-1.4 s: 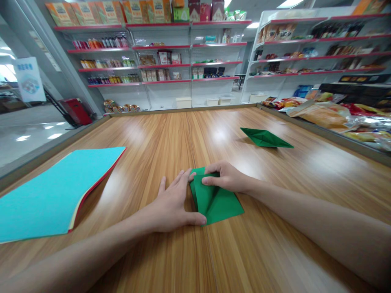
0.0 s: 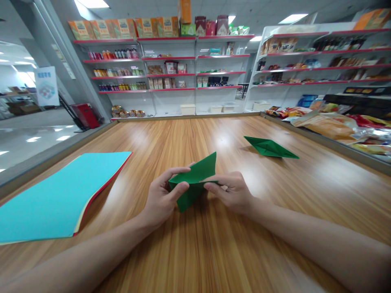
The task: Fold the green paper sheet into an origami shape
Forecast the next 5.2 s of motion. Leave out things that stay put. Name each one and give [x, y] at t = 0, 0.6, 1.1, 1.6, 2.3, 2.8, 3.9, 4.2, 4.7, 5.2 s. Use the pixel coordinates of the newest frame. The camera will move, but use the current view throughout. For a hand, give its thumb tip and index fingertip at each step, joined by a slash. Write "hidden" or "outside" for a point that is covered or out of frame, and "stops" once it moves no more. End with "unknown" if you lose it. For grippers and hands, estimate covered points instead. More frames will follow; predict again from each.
folded green paper sheet: [195, 179] [198, 180] [202, 177] [199, 179] [201, 181] [200, 181] [204, 183] [206, 179] stops
left hand: [190, 183]/[191, 171] [183, 176]/[192, 166] [180, 172]/[192, 175] [184, 175]/[193, 171] [183, 176]/[195, 169] [190, 177]/[197, 169] [190, 176]/[201, 170] [189, 172]/[199, 178] [180, 172]/[187, 185] [184, 171]/[194, 172]
right hand: [205, 186]/[202, 187] [207, 172]/[219, 189] [209, 170]/[220, 186] [207, 171]/[219, 187] [209, 169]/[221, 186] [207, 169]/[219, 186] [213, 166]/[221, 185] [215, 165]/[221, 182] [213, 166]/[223, 184] [215, 166]/[220, 181]

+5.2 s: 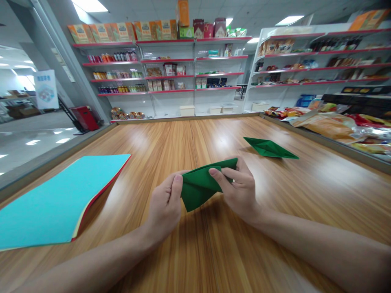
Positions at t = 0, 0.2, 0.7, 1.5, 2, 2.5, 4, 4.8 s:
folded green paper sheet: [203, 183] [204, 185] [200, 184] [205, 187] [207, 188] [208, 193] [216, 197] [220, 197]
left hand: [182, 176]/[192, 176] [185, 178]/[194, 171] [182, 176]/[187, 194] [193, 186]/[198, 184] [195, 186]/[201, 183] [190, 184]/[201, 197] [208, 188]/[212, 183] [211, 189]/[214, 187]
right hand: [213, 170]/[219, 185] [214, 169]/[219, 184] [210, 171]/[217, 187] [214, 170]/[225, 188] [216, 170]/[224, 187] [217, 170]/[224, 187] [221, 174]/[229, 189] [223, 172]/[231, 188]

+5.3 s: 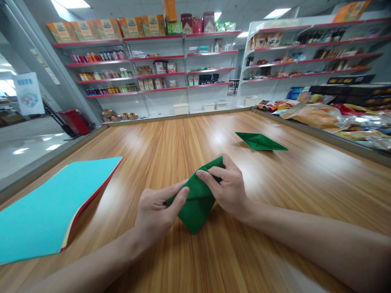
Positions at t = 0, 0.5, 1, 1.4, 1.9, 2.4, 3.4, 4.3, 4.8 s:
folded green paper sheet: [197, 198] [198, 199] [192, 203] [179, 203] [182, 210] [185, 209] [179, 209] stops
left hand: [187, 190]/[192, 183] [187, 190]/[193, 190] [184, 188]/[188, 187] [159, 180]/[152, 212] [170, 191]/[165, 212] [170, 193]/[164, 212] [160, 203]/[150, 227] [156, 203]/[141, 230] [159, 206]/[158, 219]
right hand: [201, 170]/[210, 186] [199, 171]/[211, 180] [197, 170]/[199, 177] [190, 169]/[190, 179] [189, 174]/[191, 184] [191, 171]/[192, 181] [185, 179]/[190, 180] [188, 177]/[191, 185] [191, 176]/[194, 184]

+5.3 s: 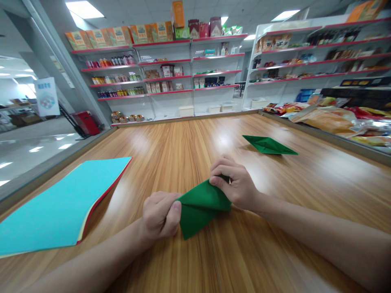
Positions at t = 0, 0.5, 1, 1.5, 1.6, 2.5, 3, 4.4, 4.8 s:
folded green paper sheet: [200, 207] [201, 207] [200, 209] [200, 209] [199, 210] [211, 238] [192, 187] [191, 161] [209, 165]
left hand: [178, 202]/[181, 217] [191, 197]/[194, 204] [193, 196]/[198, 208] [193, 196]/[196, 210] [193, 195]/[193, 210] [206, 214]/[180, 220] [179, 187]/[162, 207] [180, 165]/[181, 182] [193, 173]/[191, 197]
right hand: [211, 177]/[212, 185] [210, 178]/[213, 185] [209, 181]/[211, 186] [210, 180]/[213, 187] [210, 180]/[213, 187] [206, 196]/[208, 201] [206, 168]/[217, 146] [194, 193]/[194, 212] [198, 197]/[204, 234]

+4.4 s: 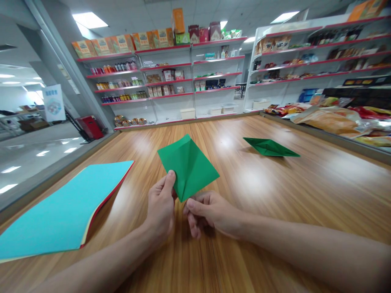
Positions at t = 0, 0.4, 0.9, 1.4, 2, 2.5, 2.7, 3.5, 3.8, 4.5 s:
folded green paper sheet: [188, 167] [205, 171] [197, 174] [200, 176] [196, 178] [193, 176] [193, 181] [203, 190] [202, 190] [206, 193]
left hand: [177, 171]/[178, 187] [190, 179]/[188, 202] [188, 188]/[186, 211] [189, 187]/[185, 210] [189, 191]/[185, 213] [188, 191]/[186, 212] [184, 186]/[181, 207] [196, 197]/[192, 215] [196, 199]/[190, 217] [199, 199]/[189, 219]
right hand: [190, 199]/[191, 217] [193, 203]/[200, 239] [194, 203]/[200, 229] [196, 193]/[205, 212] [197, 190]/[194, 188] [199, 187]/[193, 178] [214, 177]/[197, 184] [204, 200]/[198, 188] [204, 199]/[198, 188] [207, 195]/[199, 184]

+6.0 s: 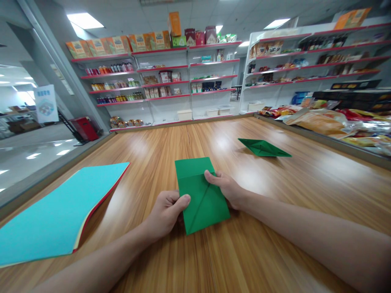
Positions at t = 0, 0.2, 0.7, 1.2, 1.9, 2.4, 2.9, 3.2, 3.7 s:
left hand: [191, 196]/[180, 217] [190, 195]/[180, 215] [187, 195]/[179, 213] [187, 181]/[193, 184] [198, 197]/[197, 185] [195, 196]/[195, 184] [197, 197]/[198, 189] [196, 195]/[199, 207] [197, 200]/[199, 212]
right hand: [203, 173]/[194, 181] [204, 169]/[196, 180] [207, 167]/[199, 179] [207, 170]/[205, 192] [198, 195]/[191, 183] [204, 175]/[195, 188] [200, 190]/[192, 184] [201, 187]/[193, 182] [202, 194]/[191, 182]

